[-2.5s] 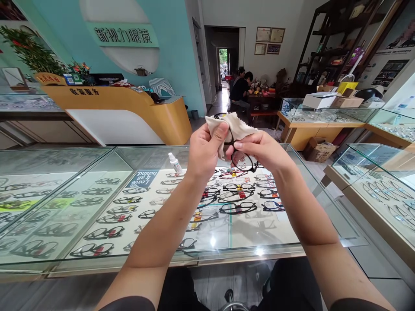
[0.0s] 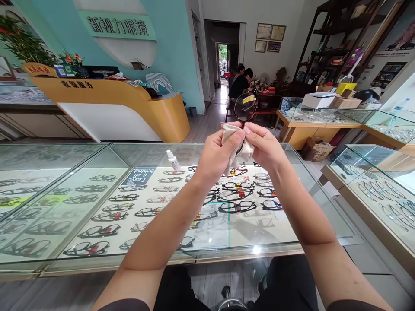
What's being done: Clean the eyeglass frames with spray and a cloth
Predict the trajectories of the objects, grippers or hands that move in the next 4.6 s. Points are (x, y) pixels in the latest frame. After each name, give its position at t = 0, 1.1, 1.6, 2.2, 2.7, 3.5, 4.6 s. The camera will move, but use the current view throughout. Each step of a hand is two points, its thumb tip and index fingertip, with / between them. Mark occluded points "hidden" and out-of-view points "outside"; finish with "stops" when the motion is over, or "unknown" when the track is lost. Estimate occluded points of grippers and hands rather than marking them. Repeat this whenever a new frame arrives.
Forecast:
left hand: (245, 130)/(243, 128) (240, 132)/(243, 130) (236, 125)/(239, 130) (233, 124)/(240, 128) (244, 135)/(242, 129) (251, 142)/(245, 133) (254, 141)/(246, 138)
right hand: (241, 128)/(235, 132) (247, 123)/(237, 126) (239, 126)/(233, 134) (242, 126)/(233, 129) (243, 127)/(233, 125) (243, 123)/(230, 124) (247, 120)/(233, 127)

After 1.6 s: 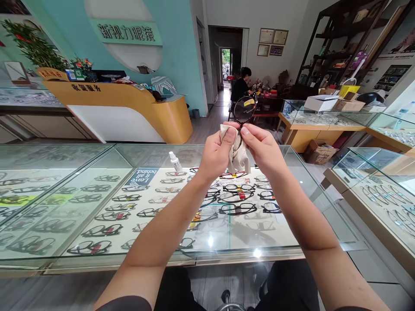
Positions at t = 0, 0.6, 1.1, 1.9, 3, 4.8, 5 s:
round black eyeglasses: (241, 126) (244, 124) (244, 124) (243, 123) (244, 123) (252, 130) (248, 139)
cream cleaning cloth: (237, 153) (235, 151) (237, 151) (241, 150) (241, 151) (127, 212) (121, 226)
left hand: (236, 128)/(240, 133) (233, 127)/(240, 130) (243, 138)/(243, 132) (251, 145)/(245, 136) (254, 144)/(247, 141) (103, 192)/(112, 203) (131, 199)/(120, 214)
right hand: (239, 129)/(234, 136) (242, 129)/(233, 132) (243, 130)/(233, 128) (243, 126)/(231, 126) (247, 123)/(234, 130) (257, 124)/(248, 140) (250, 135)/(246, 151)

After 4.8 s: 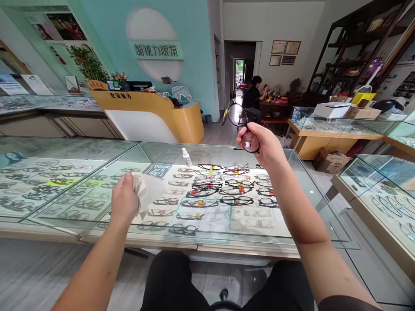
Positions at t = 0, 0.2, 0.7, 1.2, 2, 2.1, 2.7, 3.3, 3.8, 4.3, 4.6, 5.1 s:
round black eyeglasses: (244, 127) (240, 133) (259, 132) (267, 133) (237, 111) (237, 111) (235, 112) (232, 110) (234, 110) (237, 112) stops
cream cleaning cloth: (147, 192) (141, 204) (128, 208) stops
left hand: (134, 170)/(138, 182) (151, 181)/(141, 194) (211, 152)/(187, 113) (261, 148)/(247, 115) (232, 120)/(216, 108) (234, 121)/(215, 109) (234, 120)/(212, 106) (225, 114)/(213, 103) (230, 119)/(211, 102) (230, 120)/(215, 101) (232, 120)/(218, 105) (232, 120)/(216, 107)
right hand: (247, 122)/(241, 135) (242, 130)/(239, 143) (260, 130)/(259, 146) (267, 128)/(269, 145) (248, 120)/(261, 108) (249, 121)/(262, 108) (247, 123)/(254, 109) (252, 121)/(253, 106) (247, 123)/(255, 104) (245, 123)/(260, 110) (245, 124)/(259, 114) (246, 122)/(260, 109)

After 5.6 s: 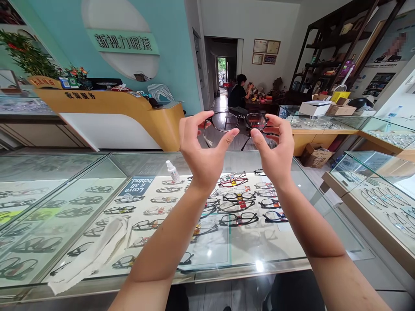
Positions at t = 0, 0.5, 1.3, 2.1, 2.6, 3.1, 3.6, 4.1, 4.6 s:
left hand: (239, 129)/(214, 114) (237, 131)/(214, 113) (236, 129)/(213, 117) (237, 134)/(205, 114) (235, 133)/(206, 114) (235, 135)/(206, 118) (232, 130)/(203, 112) (234, 134)/(212, 120) (245, 130)/(214, 111)
right hand: (252, 132)/(264, 117) (256, 132)/(274, 113) (254, 133)/(270, 116) (253, 134)/(268, 110) (253, 136)/(271, 112) (250, 136)/(264, 112) (272, 121)/(263, 116) (275, 123)/(258, 119) (279, 120)/(258, 119)

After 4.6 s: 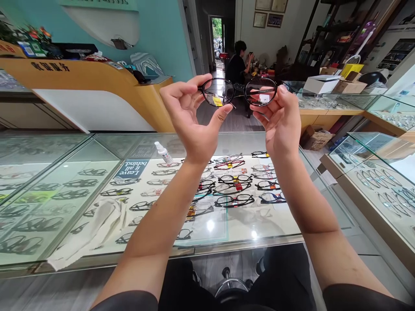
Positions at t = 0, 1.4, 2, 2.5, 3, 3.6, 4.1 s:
round black eyeglasses: (239, 91) (239, 88) (239, 91) (235, 105) (245, 112) (266, 135) (273, 156)
left hand: (239, 102)/(199, 74) (231, 104)/(205, 82) (231, 106)/(204, 77) (229, 111)/(205, 72) (238, 109)/(215, 82) (266, 135)/(261, 139) (264, 158)/(260, 158)
right hand: (283, 89)/(257, 90) (282, 92)/(261, 90) (282, 92)/(258, 94) (246, 107)/(242, 108) (247, 113)/(245, 118) (264, 145)/(259, 139) (307, 131)/(303, 144)

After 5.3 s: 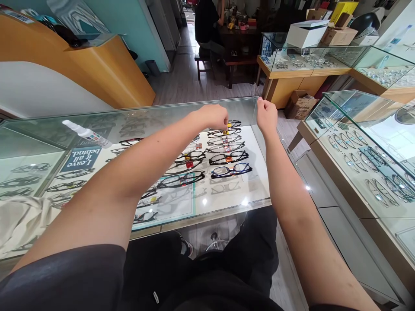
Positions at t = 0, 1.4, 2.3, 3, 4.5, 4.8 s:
round black eyeglasses: (225, 126) (218, 135) stops
black eyeglasses with orange tag: hidden (146, 130) (146, 134) (156, 137) (156, 130) (168, 125)
left hand: (226, 130)/(225, 127) (143, 133)/(153, 134) (142, 136)/(149, 140) (145, 142)/(155, 145) (150, 149)/(156, 148) (110, 127)/(114, 120)
right hand: (260, 94)/(262, 111) (139, 129)/(160, 136) (169, 130)/(176, 136) (170, 148)/(156, 137) (145, 160)/(154, 150) (153, 150)/(162, 142)

